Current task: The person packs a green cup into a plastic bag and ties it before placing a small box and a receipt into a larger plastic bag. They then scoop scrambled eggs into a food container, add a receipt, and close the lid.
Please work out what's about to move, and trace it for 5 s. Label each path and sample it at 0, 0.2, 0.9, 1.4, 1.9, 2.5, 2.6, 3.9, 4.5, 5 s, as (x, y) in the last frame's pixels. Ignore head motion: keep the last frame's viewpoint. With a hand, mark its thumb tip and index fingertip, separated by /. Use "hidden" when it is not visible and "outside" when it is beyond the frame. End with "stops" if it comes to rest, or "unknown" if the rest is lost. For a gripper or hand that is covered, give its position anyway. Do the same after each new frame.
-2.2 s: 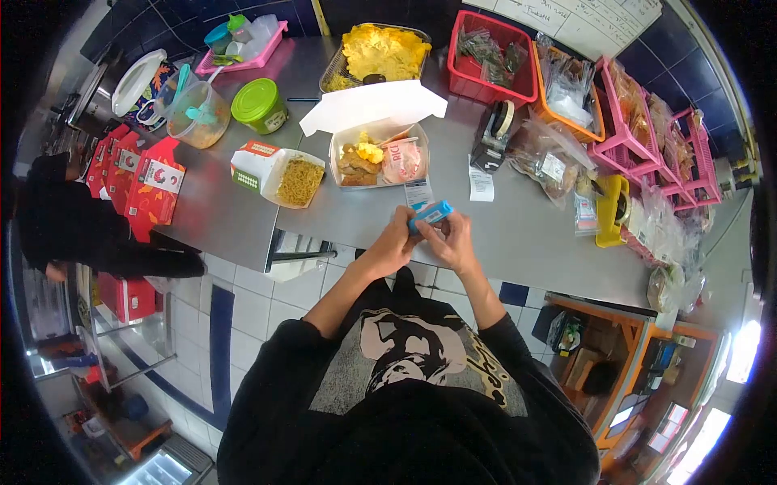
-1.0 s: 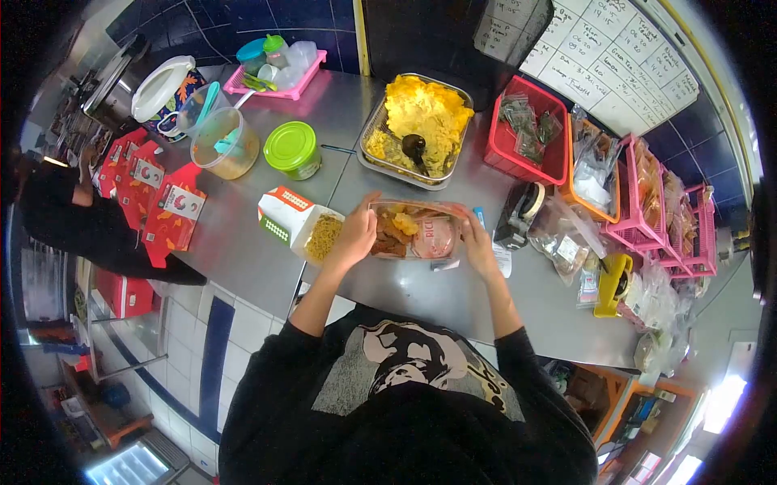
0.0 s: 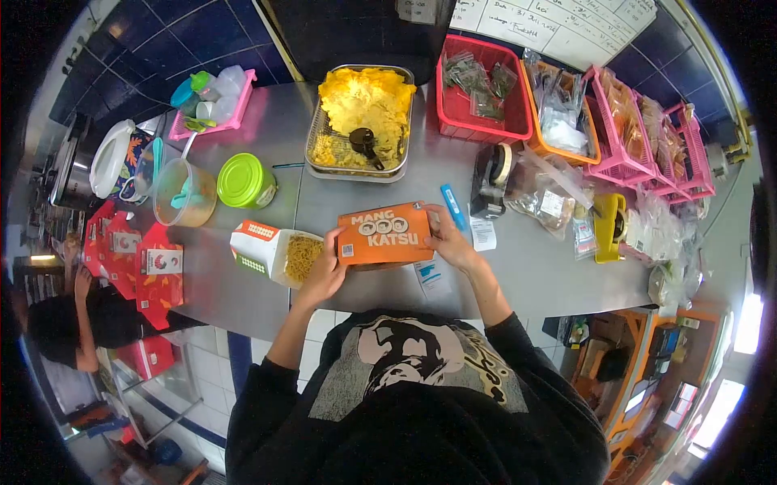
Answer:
orange Mang Katsu food box: (385, 235) (386, 239) (392, 235) (393, 237) (402, 230) (397, 233) stops
receipt with blue highlights: (430, 276) (430, 276) (430, 276) (430, 276) (430, 276) hidden hidden (440, 263) (437, 258) (420, 279)
left hand: (337, 251)/(342, 224) (343, 252)/(348, 226) (375, 269)/(374, 211) (380, 273)/(387, 223) (416, 256)/(397, 220) (416, 254)/(395, 221) (416, 254)/(394, 220) (425, 260)/(443, 241) (427, 261)/(429, 248) (412, 262)/(416, 250)
right hand: (424, 238)/(422, 206) (426, 242)/(423, 206) (421, 258)/(394, 216) (434, 243)/(428, 225) (501, 203)/(496, 205) (435, 245)/(436, 227) (422, 248)/(426, 219) (445, 283)/(455, 271) (458, 247)/(467, 235) (421, 249)/(433, 237)

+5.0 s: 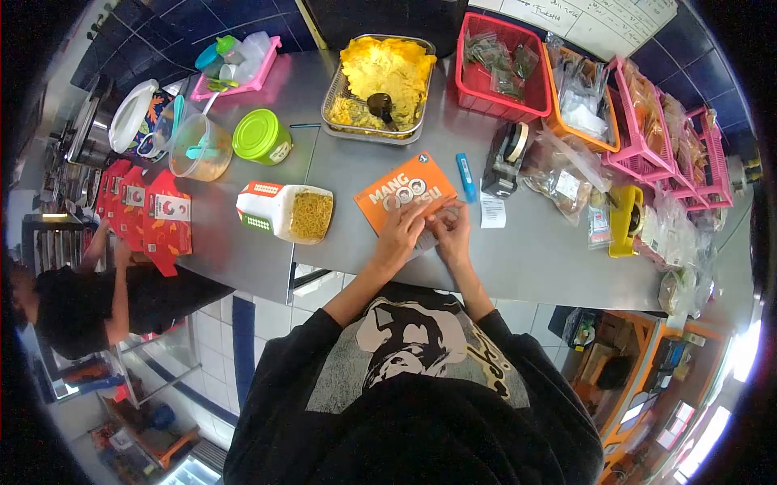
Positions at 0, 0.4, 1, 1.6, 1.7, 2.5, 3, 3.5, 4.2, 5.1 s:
small white and orange noodle box: (287, 212) (287, 212) (287, 212) (287, 212) (287, 212) (293, 235) (312, 220) (307, 251) (313, 247) (324, 272)
receipt with blue highlights: (425, 242) (415, 259) (413, 265) (423, 227) (425, 237) (428, 231) stops
left hand: (418, 225)/(423, 213) (416, 226)/(425, 214) (413, 223)/(424, 204) (414, 216)/(387, 158) (415, 225)/(394, 172) (256, 234)/(252, 206) (280, 222)/(273, 214) (264, 267)/(276, 259) (297, 229)/(293, 213) (309, 250)/(300, 236)
right hand: (429, 213)/(443, 202) (430, 211)/(455, 197) (424, 223)/(454, 190) (434, 244)/(429, 238) (432, 238)/(432, 231) (288, 275)/(274, 257) (318, 228)/(338, 217) (322, 282)/(311, 268) (322, 253)/(328, 214) (327, 263)/(339, 238)

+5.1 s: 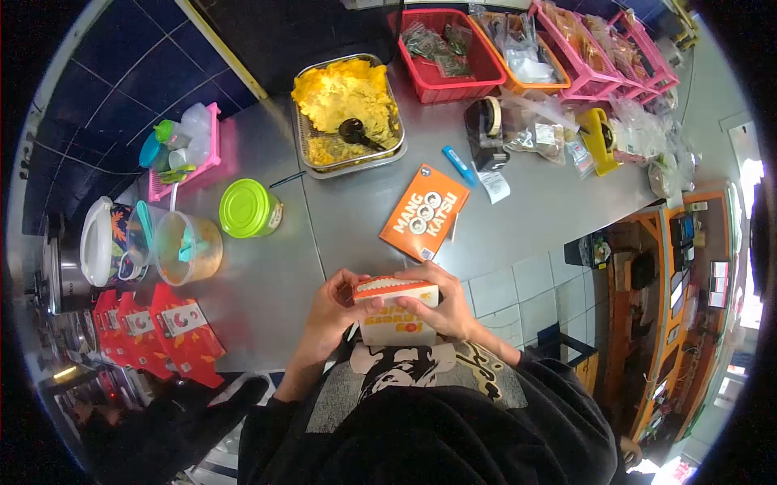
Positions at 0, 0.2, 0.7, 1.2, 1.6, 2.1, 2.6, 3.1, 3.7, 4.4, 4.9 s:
small white and orange noodle box: (397, 309) (428, 303) (463, 279) (475, 258) (457, 250) (473, 250) (500, 272) (419, 258) (431, 209) (435, 206) (437, 206)
receipt with blue highlights: (453, 229) (453, 229) (453, 229) (453, 229) (453, 229) (453, 229) (456, 227) (460, 225) (439, 199) (445, 214) (444, 212)
left hand: (382, 296)/(362, 288) (417, 280)/(405, 273) (454, 268)/(424, 251) (459, 231)/(454, 228) (445, 230)/(425, 223) (470, 254)/(446, 219) (499, 279)/(494, 237) (398, 236)/(396, 232) (389, 212)/(375, 196) (455, 224)/(430, 190) (457, 222)/(422, 190)
right hand: (402, 299)/(402, 272) (433, 287)/(431, 267) (475, 266)/(472, 249) (502, 222)/(489, 204) (508, 141)/(501, 143) (519, 169)/(520, 172) (494, 255)/(476, 217) (451, 236)/(473, 208) (468, 216)/(467, 197) (504, 143)/(498, 146) (507, 163)/(508, 163)

